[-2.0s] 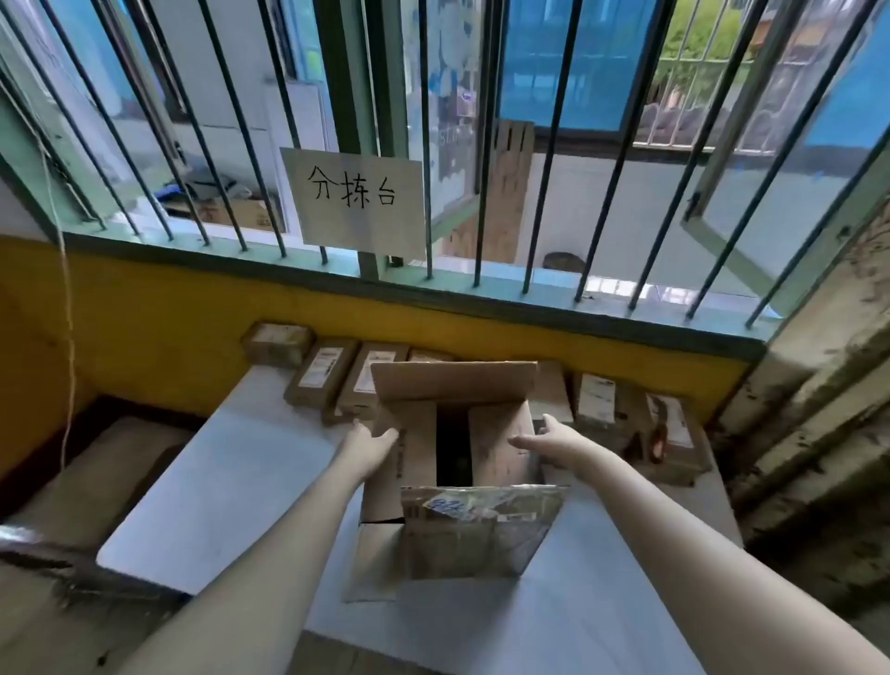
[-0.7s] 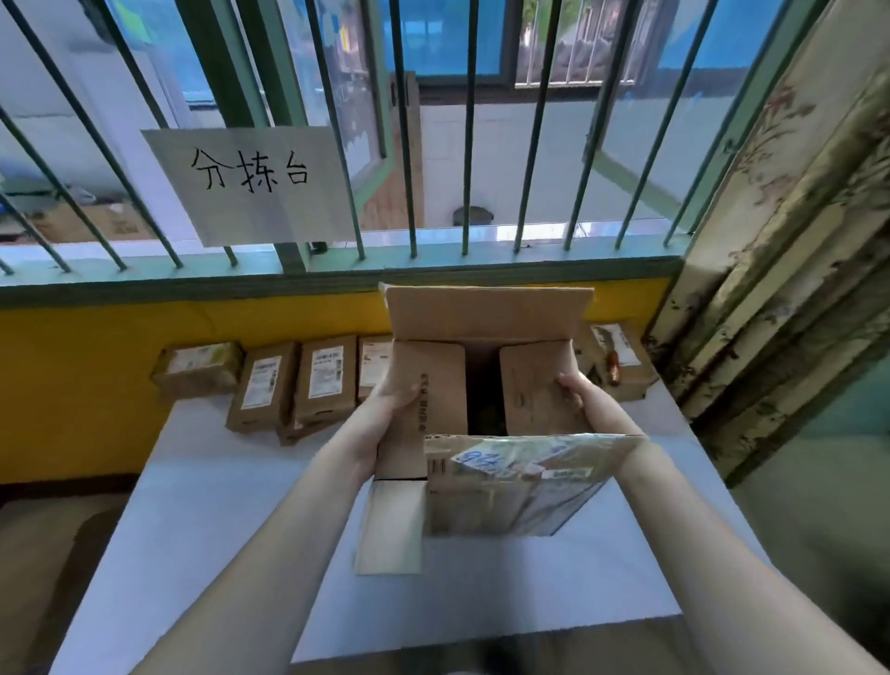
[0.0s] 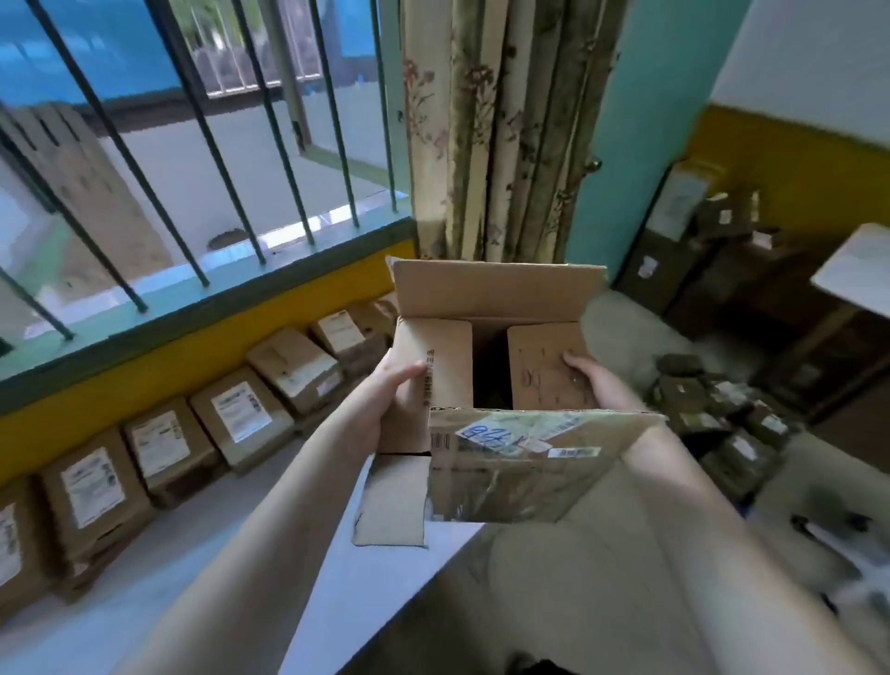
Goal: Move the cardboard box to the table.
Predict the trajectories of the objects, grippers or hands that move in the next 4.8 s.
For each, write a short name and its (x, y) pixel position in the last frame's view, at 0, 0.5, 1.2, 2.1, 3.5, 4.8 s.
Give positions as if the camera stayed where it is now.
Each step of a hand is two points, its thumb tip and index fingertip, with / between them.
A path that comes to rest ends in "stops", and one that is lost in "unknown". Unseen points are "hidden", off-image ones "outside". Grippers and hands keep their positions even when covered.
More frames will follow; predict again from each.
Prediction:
large open cardboard box: (495, 401) (631, 396) (807, 441) outside outside outside
left hand: (427, 362)/(425, 345) (642, 328)/(638, 314) (849, 298)/(832, 299) outside outside outside
right hand: (559, 356)/(548, 364) (781, 356)/(760, 361) outside outside outside outside

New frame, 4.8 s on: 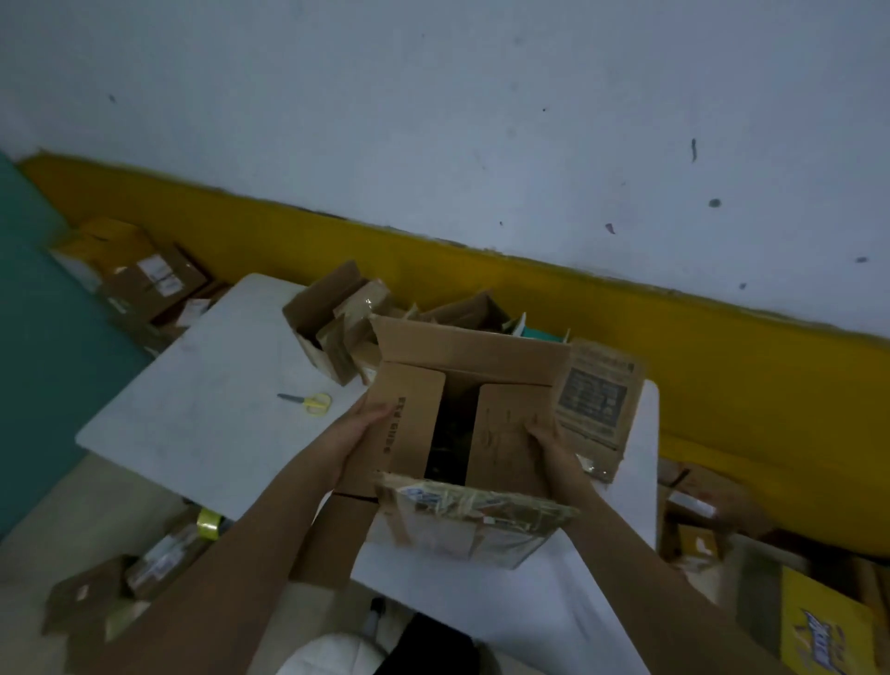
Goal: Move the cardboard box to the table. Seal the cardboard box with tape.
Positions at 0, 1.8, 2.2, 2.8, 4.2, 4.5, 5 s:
large open cardboard box: (456, 443) (521, 448) (521, 448) (521, 448) (483, 398) (491, 413) (501, 425)
yellow tape roll: (211, 523) hidden hidden (232, 583) (395, 428) (402, 476) (364, 460)

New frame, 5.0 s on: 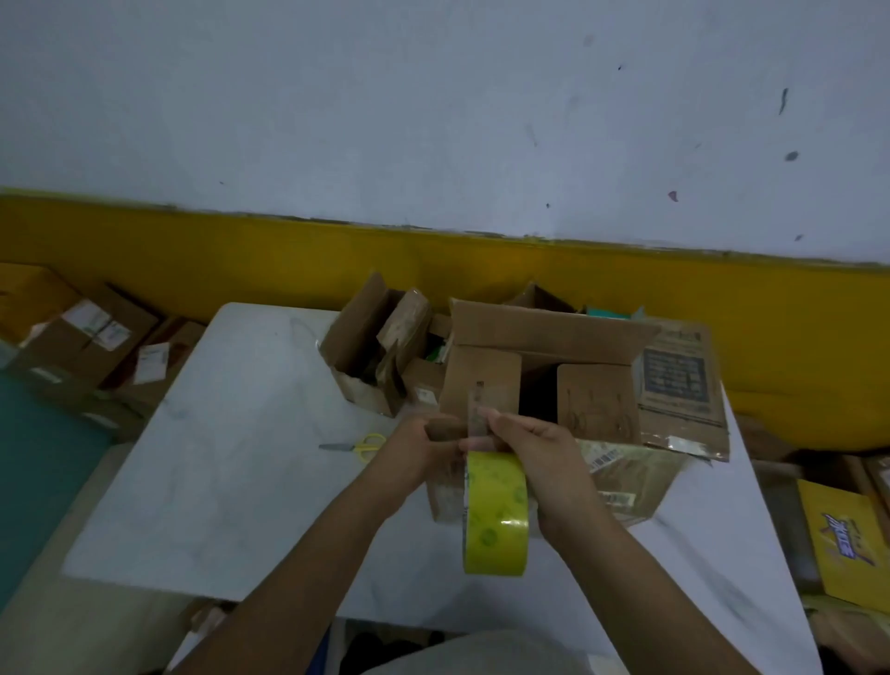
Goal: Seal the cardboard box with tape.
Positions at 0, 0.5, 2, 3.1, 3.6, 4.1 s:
large open cardboard box: (542, 415) (551, 418) (553, 464) (547, 458) (544, 447) (531, 443)
yellow tape roll: (495, 512) (564, 529) (468, 568) (466, 581) (470, 561) (464, 543)
left hand: (472, 444)/(474, 433) (477, 519)/(498, 504) (448, 471)/(457, 477) (481, 500)/(468, 508) (484, 494)/(482, 502) (471, 490)/(478, 496)
right hand: (490, 409)/(472, 419) (528, 429)/(511, 431) (474, 482)/(460, 491) (465, 512)/(475, 518) (490, 511)/(493, 481) (473, 536)/(476, 484)

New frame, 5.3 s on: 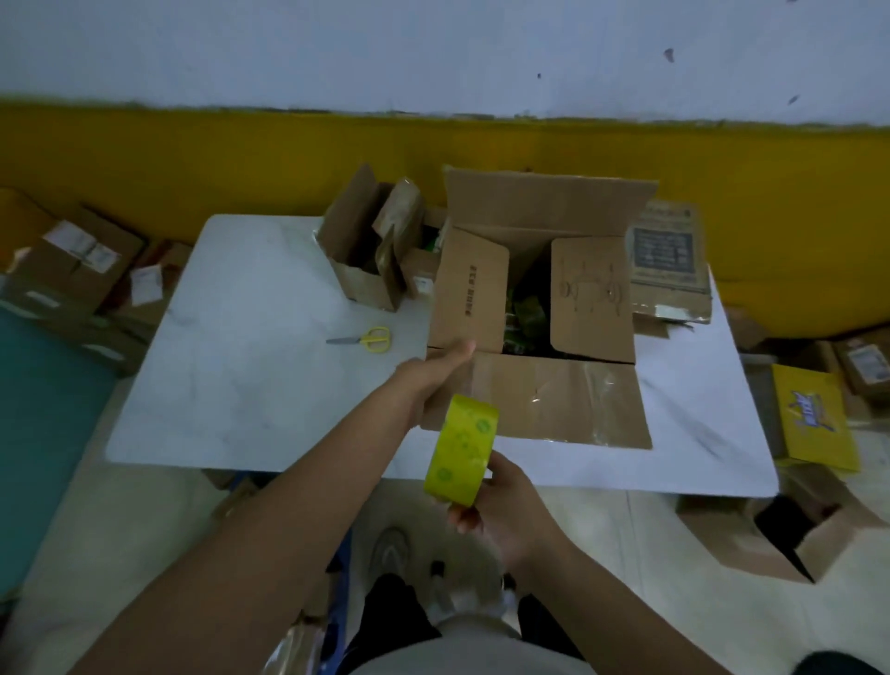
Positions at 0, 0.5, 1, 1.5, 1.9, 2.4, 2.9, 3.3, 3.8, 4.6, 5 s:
yellow tape roll: (462, 450) (485, 463) (497, 448) (495, 406) (497, 351) (496, 387) (488, 427) (486, 426) (489, 424) (492, 398) (492, 398)
left hand: (478, 342)/(448, 369) (492, 393)/(484, 396) (481, 369)/(480, 362) (498, 350)/(480, 368) (499, 297)/(498, 321) (486, 293)/(466, 316) (479, 290)/(466, 311) (495, 366)/(499, 309) (494, 370)/(498, 316) (306, 378)/(303, 360) (302, 391)/(304, 378)
right hand: (464, 484)/(448, 468) (487, 501)/(462, 495) (504, 466)/(491, 455) (505, 398)/(507, 395) (496, 359)/(476, 370) (503, 373)/(485, 405) (495, 384)/(479, 428) (490, 376)/(469, 406) (508, 371)/(490, 399) (364, 341)/(361, 334) (371, 353)/(374, 354)

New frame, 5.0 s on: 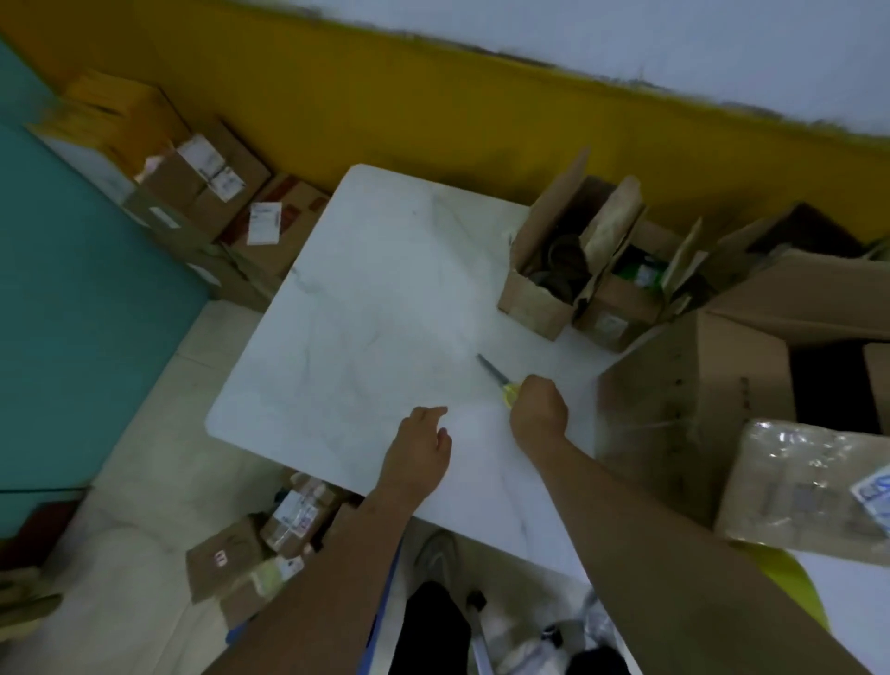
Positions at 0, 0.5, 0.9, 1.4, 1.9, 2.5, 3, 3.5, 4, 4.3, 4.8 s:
yellow tape roll: (786, 582) (786, 582) (787, 629) (779, 674) (773, 671) outside (499, 625) (381, 568) (413, 561) (442, 567) (453, 571)
yellow-handled scissors: (505, 384) (740, 405) (787, 460) (821, 494) outside (830, 628) (551, 508) (506, 454) (520, 441) stops
left hand: (443, 428)/(442, 406) (655, 542)/(656, 553) (810, 575)/(729, 539) (820, 602)/(766, 563) (816, 617)/(767, 566) (730, 626)/(715, 614) (503, 558)/(507, 557) (392, 532)/(401, 516) (446, 511)/(442, 501) (468, 523)/(446, 484) (453, 515)/(421, 509)
right hand: (527, 395)/(528, 396) (755, 442)/(744, 421) (790, 475)/(799, 481) (843, 541)/(829, 535) outside outside/(861, 672) (555, 533)/(580, 525) (517, 457)/(528, 455) (443, 495)/(436, 503) (474, 499)/(469, 504) (475, 493)/(470, 496)

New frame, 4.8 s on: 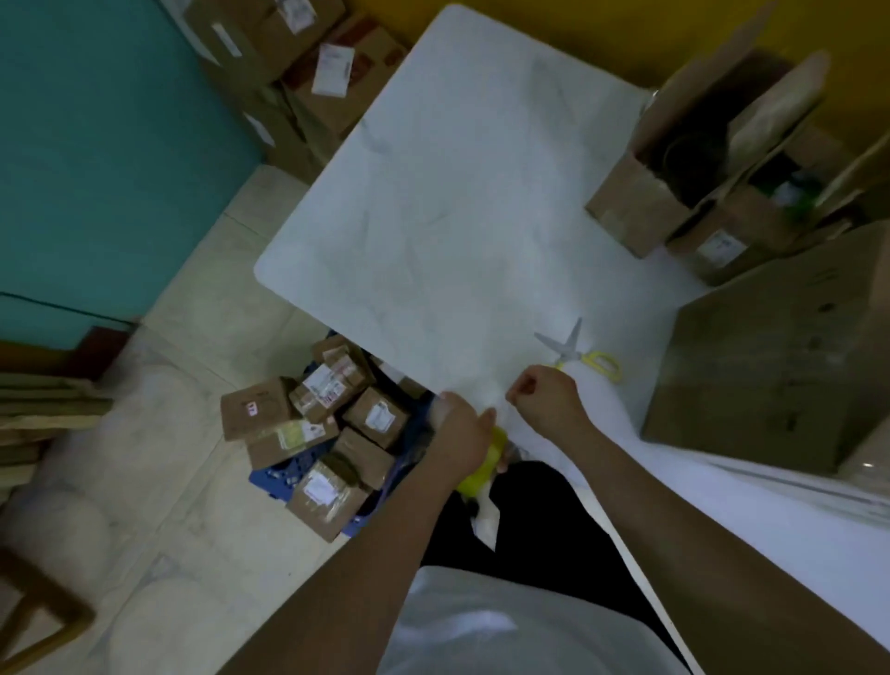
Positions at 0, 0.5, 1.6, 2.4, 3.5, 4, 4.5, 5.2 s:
large open cardboard box: (786, 362) (786, 362) (786, 362) (852, 364) (842, 357) (837, 359) (810, 356) (785, 370)
left hand: (490, 412)/(456, 401) (489, 414)/(475, 425) (457, 364)/(442, 377) outside outside outside outside outside
right hand: (517, 396)/(512, 398) (511, 401)/(507, 403) (583, 404)/(586, 427) outside/(859, 479) outside outside outside outside

